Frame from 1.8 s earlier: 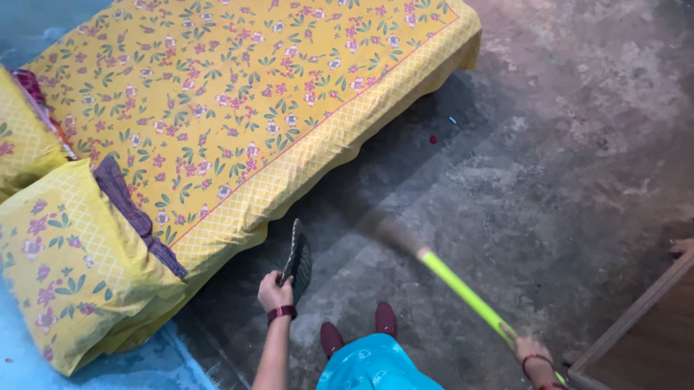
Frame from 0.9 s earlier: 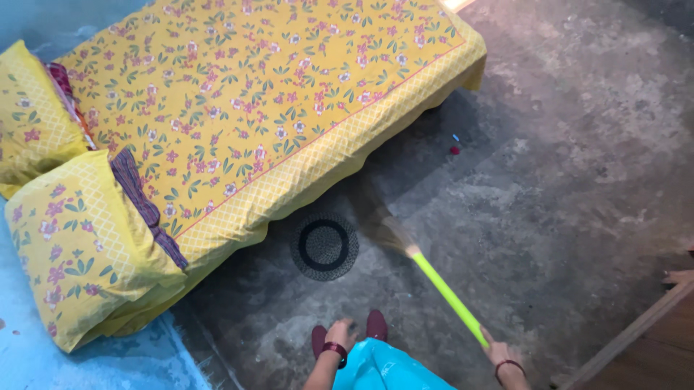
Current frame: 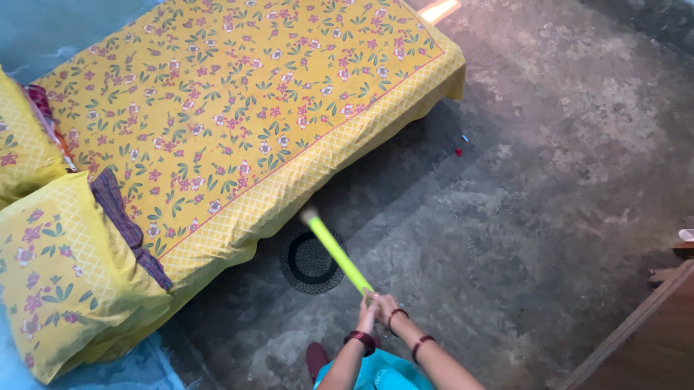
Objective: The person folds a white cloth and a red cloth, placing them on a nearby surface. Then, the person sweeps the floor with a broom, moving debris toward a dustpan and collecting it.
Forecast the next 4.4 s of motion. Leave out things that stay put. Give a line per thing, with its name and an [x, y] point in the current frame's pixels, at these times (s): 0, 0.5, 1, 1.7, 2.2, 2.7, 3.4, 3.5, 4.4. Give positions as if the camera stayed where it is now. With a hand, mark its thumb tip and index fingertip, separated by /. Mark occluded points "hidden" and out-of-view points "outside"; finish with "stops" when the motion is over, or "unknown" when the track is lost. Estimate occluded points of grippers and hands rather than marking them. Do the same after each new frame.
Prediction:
grass broom with lime green handle: [322, 233] [372, 197] [383, 167] [334, 197] [275, 245] [363, 171] [324, 225] [332, 206] [395, 161]
left hand: [376, 286]/[372, 283] [375, 273]/[374, 265] [375, 269]/[380, 264] [360, 270]/[361, 269] [324, 259]/[323, 259] [295, 243]/[296, 242] [321, 205]/[308, 175] [307, 200]/[304, 170] [299, 203]/[303, 182]
right hand: [367, 305]/[364, 285] [392, 234]/[399, 237] [407, 233]/[412, 213] [374, 277]/[377, 257] [324, 259]/[342, 260] [363, 212]/[362, 194] [354, 235]/[340, 225] [355, 212]/[345, 202] [391, 162]/[399, 149]

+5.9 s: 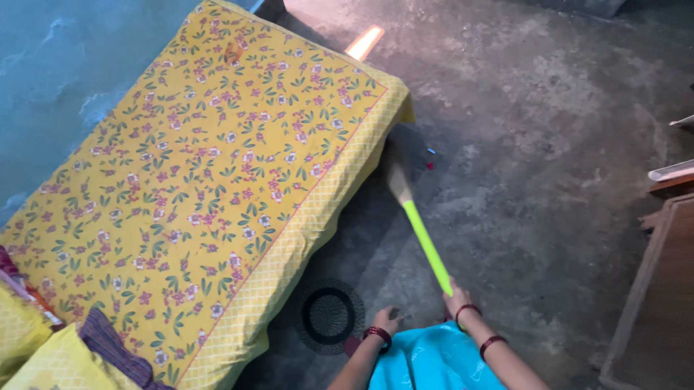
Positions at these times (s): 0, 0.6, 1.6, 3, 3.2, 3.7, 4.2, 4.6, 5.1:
grass broom with lime green handle: [413, 214] [478, 203] [540, 223] [523, 122] [531, 153] [543, 133] [558, 182] [572, 124] [554, 106]
left hand: [407, 312]/[402, 301] [478, 289]/[471, 282] [528, 307]/[520, 301] [614, 198]/[606, 196] [618, 196]/[612, 196] [598, 213]/[593, 213] [592, 216]/[588, 216] [590, 216]/[585, 216] [585, 216]/[580, 216]
right hand: [441, 288]/[447, 267] [519, 243]/[517, 235] [598, 247]/[593, 242] [582, 159]/[573, 143] [615, 179]/[597, 164] [590, 150]/[582, 143] [641, 194]/[622, 183] [627, 137]/[619, 133] [610, 160]/[614, 168]

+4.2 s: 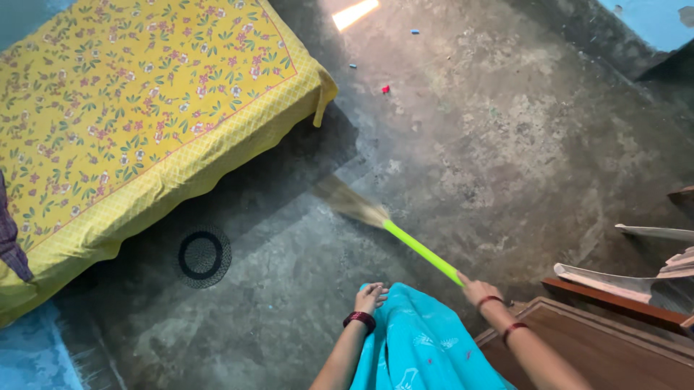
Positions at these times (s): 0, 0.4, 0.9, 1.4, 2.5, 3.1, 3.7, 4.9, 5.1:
grass broom with lime green handle: [398, 233] [442, 183] [412, 156] [450, 277] [404, 216] [373, 171] [341, 224] [387, 355] [423, 298]
left hand: [382, 279]/[386, 277] [380, 278]/[383, 276] [373, 276]/[377, 274] [370, 280]/[375, 282] [337, 267]/[344, 270] [303, 250]/[315, 251] [318, 266]/[328, 265] [424, 271]/[428, 271] [411, 284]/[415, 284]
right hand: [460, 283]/[457, 265] [482, 221]/[484, 214] [431, 235]/[434, 246] [382, 277]/[384, 284] [346, 281]/[348, 281] [367, 228]/[367, 227] [330, 262]/[327, 266] [441, 297]/[441, 294] [465, 270]/[467, 266]

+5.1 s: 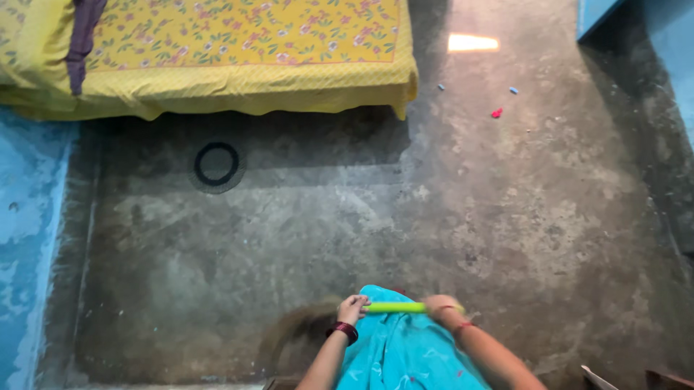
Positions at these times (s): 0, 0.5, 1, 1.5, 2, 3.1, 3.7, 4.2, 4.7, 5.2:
grass broom with lime green handle: [371, 308] [403, 200] [259, 287] [307, 251] [409, 192] [467, 145] [500, 139] [484, 171] [540, 152] [541, 114]
left hand: [368, 290]/[372, 292] [354, 301]/[359, 302] [327, 296]/[335, 295] [311, 320]/[318, 315] [353, 299]/[358, 296] [481, 231]/[484, 232] [467, 225]/[468, 226] [488, 223]/[490, 224] [483, 220]/[484, 222] [489, 200]/[489, 206]
right hand: [421, 309]/[424, 308] [415, 253]/[428, 260] [335, 313]/[343, 306] [359, 286]/[367, 279] [401, 249]/[404, 261] [480, 202]/[486, 202] [515, 183]/[520, 183] [523, 240]/[529, 227] [563, 204]/[568, 203] [530, 186]/[519, 199]

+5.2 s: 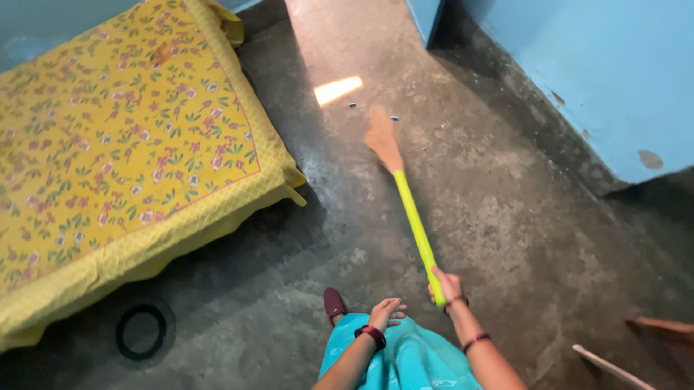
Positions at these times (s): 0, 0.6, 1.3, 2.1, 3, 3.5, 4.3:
grass broom with lime green handle: [403, 186] [370, 272] [396, 177] [394, 238] [419, 295] [395, 215] [487, 362]
left hand: [400, 293]/[405, 293] [347, 277]/[353, 284] [332, 273]/[340, 275] [360, 283]/[366, 287] [365, 299]/[369, 305] [352, 282]/[356, 278] [392, 308]/[397, 310]
right hand: [428, 261]/[426, 276] [331, 289]/[327, 292] [383, 275]/[394, 269] [360, 290]/[360, 292] [359, 313]/[359, 318] [366, 297]/[371, 296] [437, 356]/[447, 364]

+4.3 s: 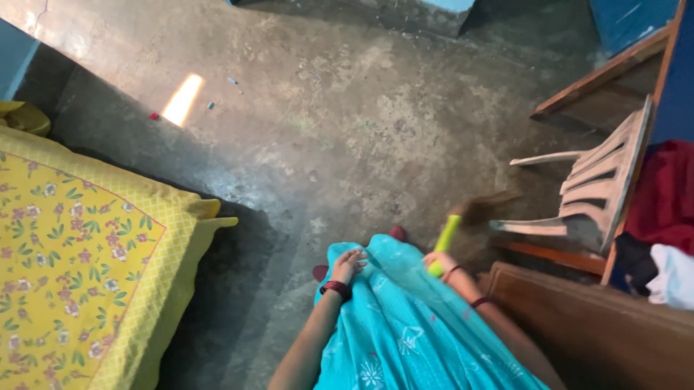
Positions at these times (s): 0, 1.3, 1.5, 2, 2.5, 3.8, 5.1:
grass broom with lime green handle: [451, 225] [484, 158] [414, 146] [423, 94] [519, 89] [392, 85] [474, 20]
left hand: [360, 248]/[365, 245] [410, 215]/[413, 215] [410, 210]/[413, 209] [410, 196]/[413, 194] [408, 161]/[411, 163] [392, 113]/[396, 114] [444, 80]/[446, 83]
right hand: [417, 251]/[428, 251] [455, 200]/[458, 198] [429, 209]/[424, 195] [458, 187]/[463, 157] [481, 133]/[488, 132] [423, 141]/[419, 133] [447, 67]/[449, 68]

